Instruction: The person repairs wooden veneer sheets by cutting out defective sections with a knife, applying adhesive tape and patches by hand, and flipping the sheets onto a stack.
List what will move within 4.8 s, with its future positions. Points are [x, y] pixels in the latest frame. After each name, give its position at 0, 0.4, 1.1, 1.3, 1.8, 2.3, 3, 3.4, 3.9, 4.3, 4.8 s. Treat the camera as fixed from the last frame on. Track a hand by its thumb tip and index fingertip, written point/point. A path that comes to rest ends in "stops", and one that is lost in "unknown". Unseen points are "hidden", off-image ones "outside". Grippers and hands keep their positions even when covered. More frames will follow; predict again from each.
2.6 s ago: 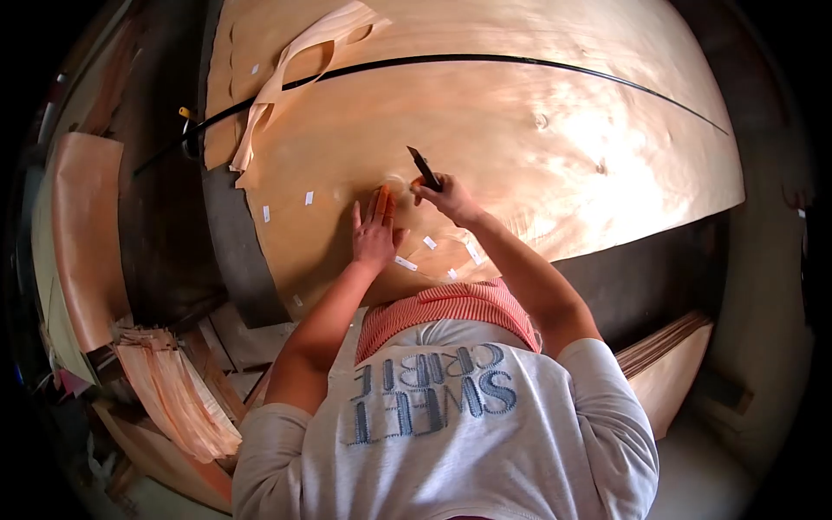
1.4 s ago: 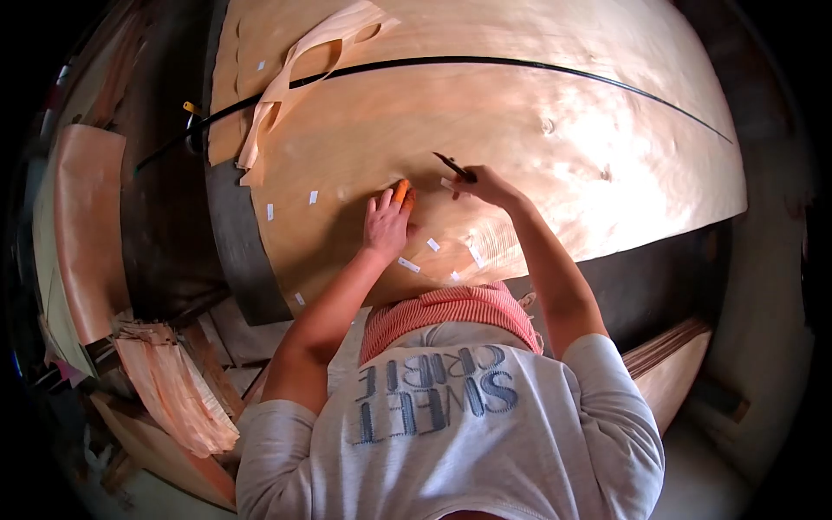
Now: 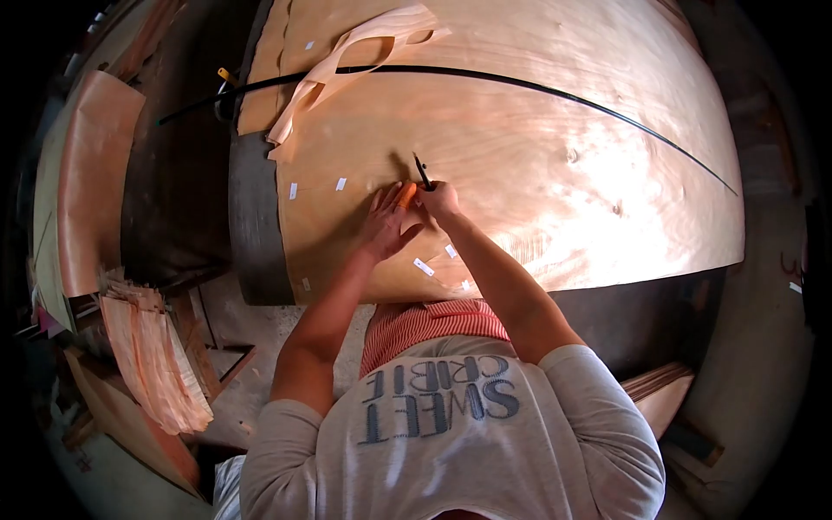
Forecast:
black-handled knife: [424, 174] [468, 227] [529, 235] [528, 235] [528, 236] [475, 264] [478, 281] [463, 121] [290, 207] [259, 252] [213, 238]
long black rod: [452, 71] [452, 71] [452, 71] [452, 71] [452, 71] [452, 71] [452, 71] [452, 71] [422, 5] outside [378, 29]
right hand: [413, 190]/[418, 194] [454, 216]/[450, 224] [521, 222]/[514, 228] [521, 222]/[513, 226] [520, 222]/[513, 227] [464, 256]/[457, 257] [462, 275]/[483, 267] [451, 123]/[470, 113] [291, 221]/[301, 193] [255, 253]/[264, 233] [214, 237]/[216, 221]

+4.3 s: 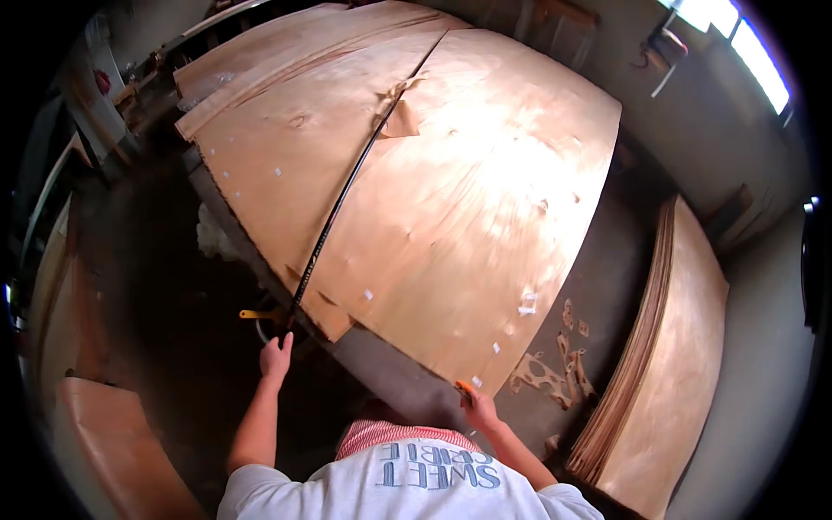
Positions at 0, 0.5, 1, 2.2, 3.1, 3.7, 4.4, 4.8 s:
black-handled knife: [468, 398] [425, 424] [300, 292] [464, 394] [530, 405] [607, 510] [662, 519] outside
long black rod: [354, 175] [405, 209] [418, 230] [395, 346] [485, 408] [562, 514] outside outside
large veneer sheet: [468, 214] [468, 214] [468, 214] [509, 243] [562, 264] [654, 378] [676, 410] [691, 444]
left hand: [289, 334]/[281, 346] [315, 394]/[305, 392] [297, 405]/[294, 406] [388, 362]/[385, 366] [391, 409]/[389, 405] [528, 454]/[519, 452] [586, 442]/[569, 449] [596, 479]/[595, 482]
right hand: [465, 401]/[459, 385] [424, 424]/[417, 411] [302, 291]/[287, 277] [460, 381]/[461, 371] [529, 390]/[524, 396] [616, 496]/[612, 498] [658, 514]/[657, 513] outside

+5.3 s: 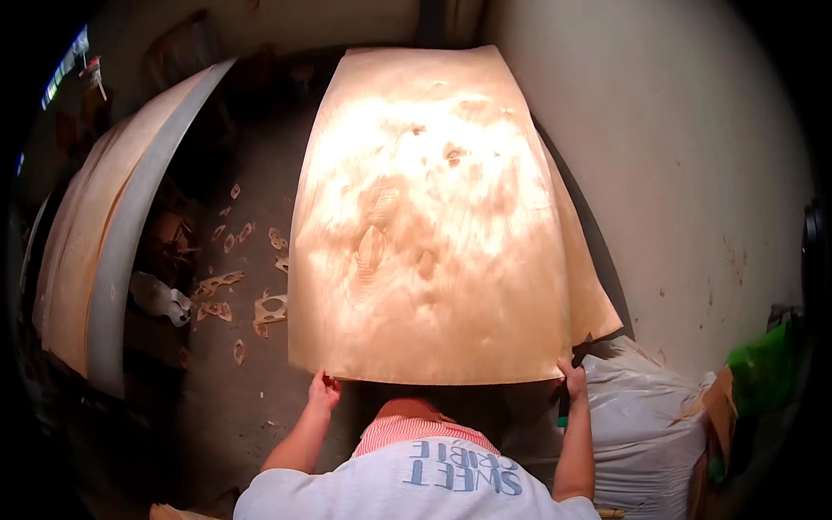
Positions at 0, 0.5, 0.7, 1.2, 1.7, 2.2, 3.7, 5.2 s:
black-handled knife: [572, 368] [596, 338] [598, 342] [589, 325] [590, 334] [584, 320] [565, 329] hidden
long black rod: [564, 406] [591, 376] [597, 370] [584, 361] [589, 370] [584, 355] [566, 358] [590, 244]
large veneer sheet: [429, 214] [452, 208] [453, 201] [446, 200] [437, 215] [426, 238] [453, 285] [438, 212]
left hand: [321, 367]/[324, 372] [354, 355]/[355, 363] [358, 357]/[360, 365] [357, 339]/[360, 346] [379, 372]/[382, 378] [392, 363]/[396, 367] [404, 365]/[411, 370] [440, 359]/[450, 367]
right hand: [558, 360]/[558, 360] [581, 336]/[582, 337] [586, 331]/[586, 332] [575, 322]/[576, 328] [578, 333]/[581, 334] [571, 322]/[576, 317] [557, 334]/[566, 331] [607, 399]/[613, 403]

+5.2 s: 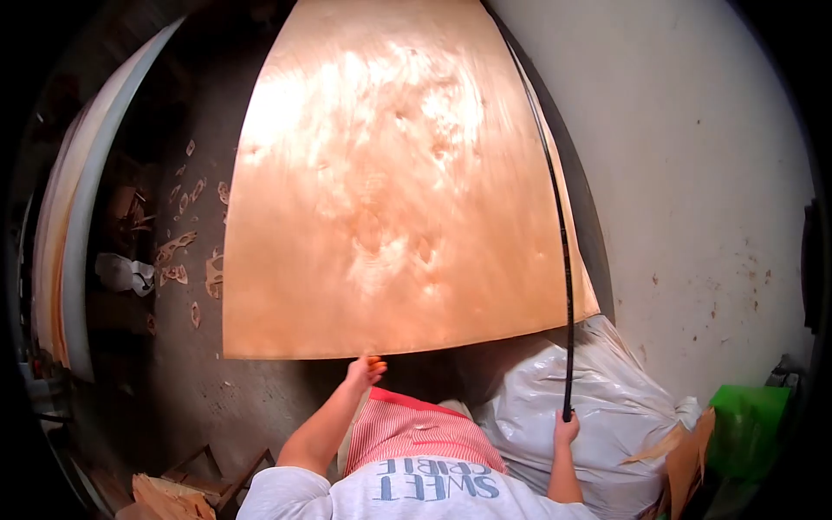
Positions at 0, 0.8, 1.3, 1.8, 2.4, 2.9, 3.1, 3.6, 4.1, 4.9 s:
black-handled knife: hidden hidden hidden [181, 322] [110, 241] [88, 249] [87, 256] [82, 265] [78, 267] [67, 268]
long black rod: [562, 221] [389, 249] [257, 245] [125, 208] [70, 184] [60, 201] [58, 199] [59, 199] [58, 206] [48, 213]
large veneer sheet: [58, 221] [58, 221] [58, 221] [58, 221] [58, 221] [58, 221] [58, 221] [49, 276] [42, 292] [49, 286]
right hand: [558, 411]/[565, 414] [402, 426]/[406, 432] [314, 409]/[318, 419] [178, 326]/[184, 334] [111, 254]/[114, 256] [89, 257]/[91, 258] [88, 265]/[89, 266] [85, 273]/[85, 274] [81, 275]/[81, 276] [66, 266]/[68, 269]

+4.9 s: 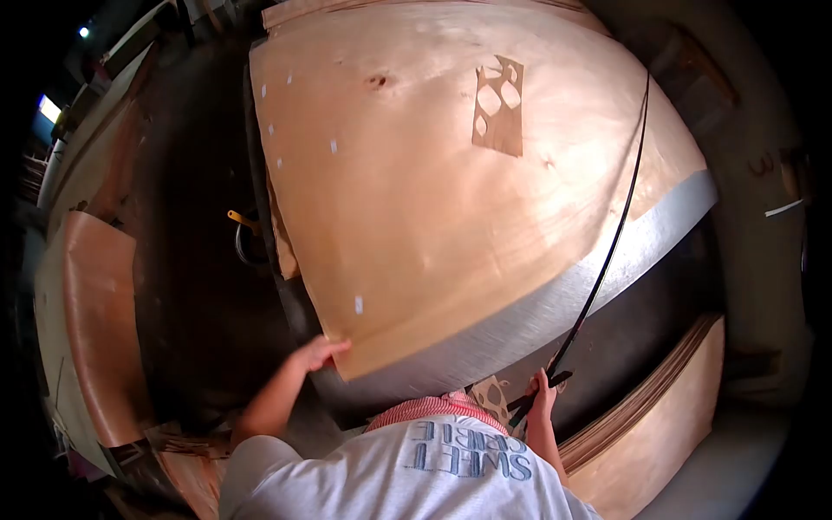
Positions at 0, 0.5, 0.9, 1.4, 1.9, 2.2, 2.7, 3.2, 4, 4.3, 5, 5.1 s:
black-handled knife: [543, 389] [535, 385] [538, 389] [548, 374] [590, 383] [618, 394] [653, 355] [672, 287] [680, 200] [684, 213] [687, 264] [689, 265]
long black rod: [621, 227] [619, 254] [547, 200] [455, 85] stops
large veneer sheet: [449, 182] [505, 202] [508, 203] [534, 205] [486, 121] [486, 121] [486, 121] [543, 117] [556, 128] [555, 133] [526, 170] [526, 172]
left hand: [348, 344]/[353, 341] [410, 394]/[385, 396] [423, 309]/[408, 314] [484, 395]/[470, 381] [413, 318]/[405, 314] [522, 285]/[511, 278] [615, 246]/[617, 264] [600, 232]/[604, 237] [612, 237]/[608, 236] [614, 255]/[610, 254] [627, 323]/[630, 324] [630, 317]/[630, 321]
right hand: [542, 369]/[538, 379] [541, 367]/[526, 366] [538, 377]/[522, 376] [543, 371]/[533, 376] [587, 379]/[583, 385] [617, 389]/[612, 390] [652, 351]/[648, 350] [671, 283]/[667, 283] [676, 193]/[675, 198] [680, 206]/[679, 211] [685, 256]/[681, 260] [685, 260]/[680, 265]

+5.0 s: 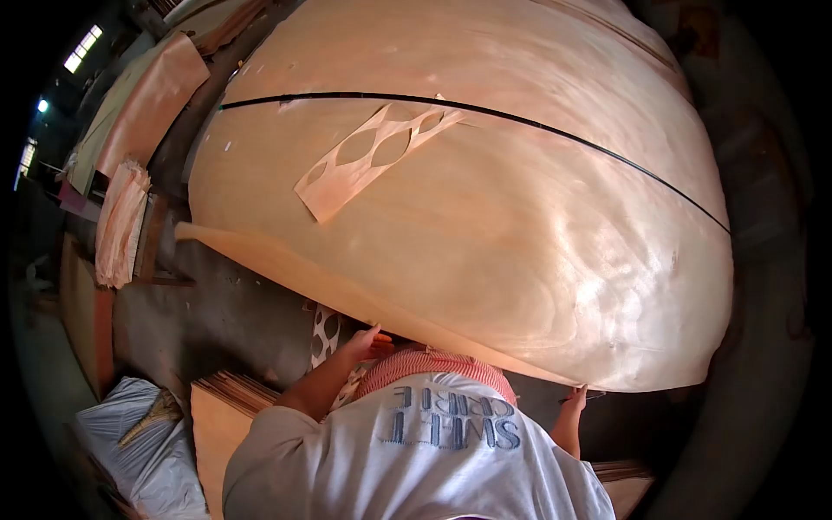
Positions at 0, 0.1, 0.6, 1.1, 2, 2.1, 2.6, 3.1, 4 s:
black-handled knife: [581, 395] [582, 400] [560, 258] [502, 179] [471, 205] [492, 192] [717, 73] [671, 7] [645, 149]
large veneer sheet: [468, 169] [466, 169] [455, 136] stops
veneer scrap with cut-out holes: [370, 153] [370, 153] [378, 142] [386, 131] [333, 53] [346, 55] [366, 37] stops
left hand: [380, 326]/[389, 338] [381, 317]/[388, 331] [360, 207]/[347, 187] [337, 178]/[336, 173] [286, 60]/[284, 59] [307, 62]/[305, 55] [371, 131]/[373, 106] stops
right hand: [584, 382]/[577, 384] [581, 387]/[573, 391] [551, 258]/[547, 254] [499, 184]/[495, 182] [462, 210]/[460, 207] [484, 195]/[478, 192] unknown

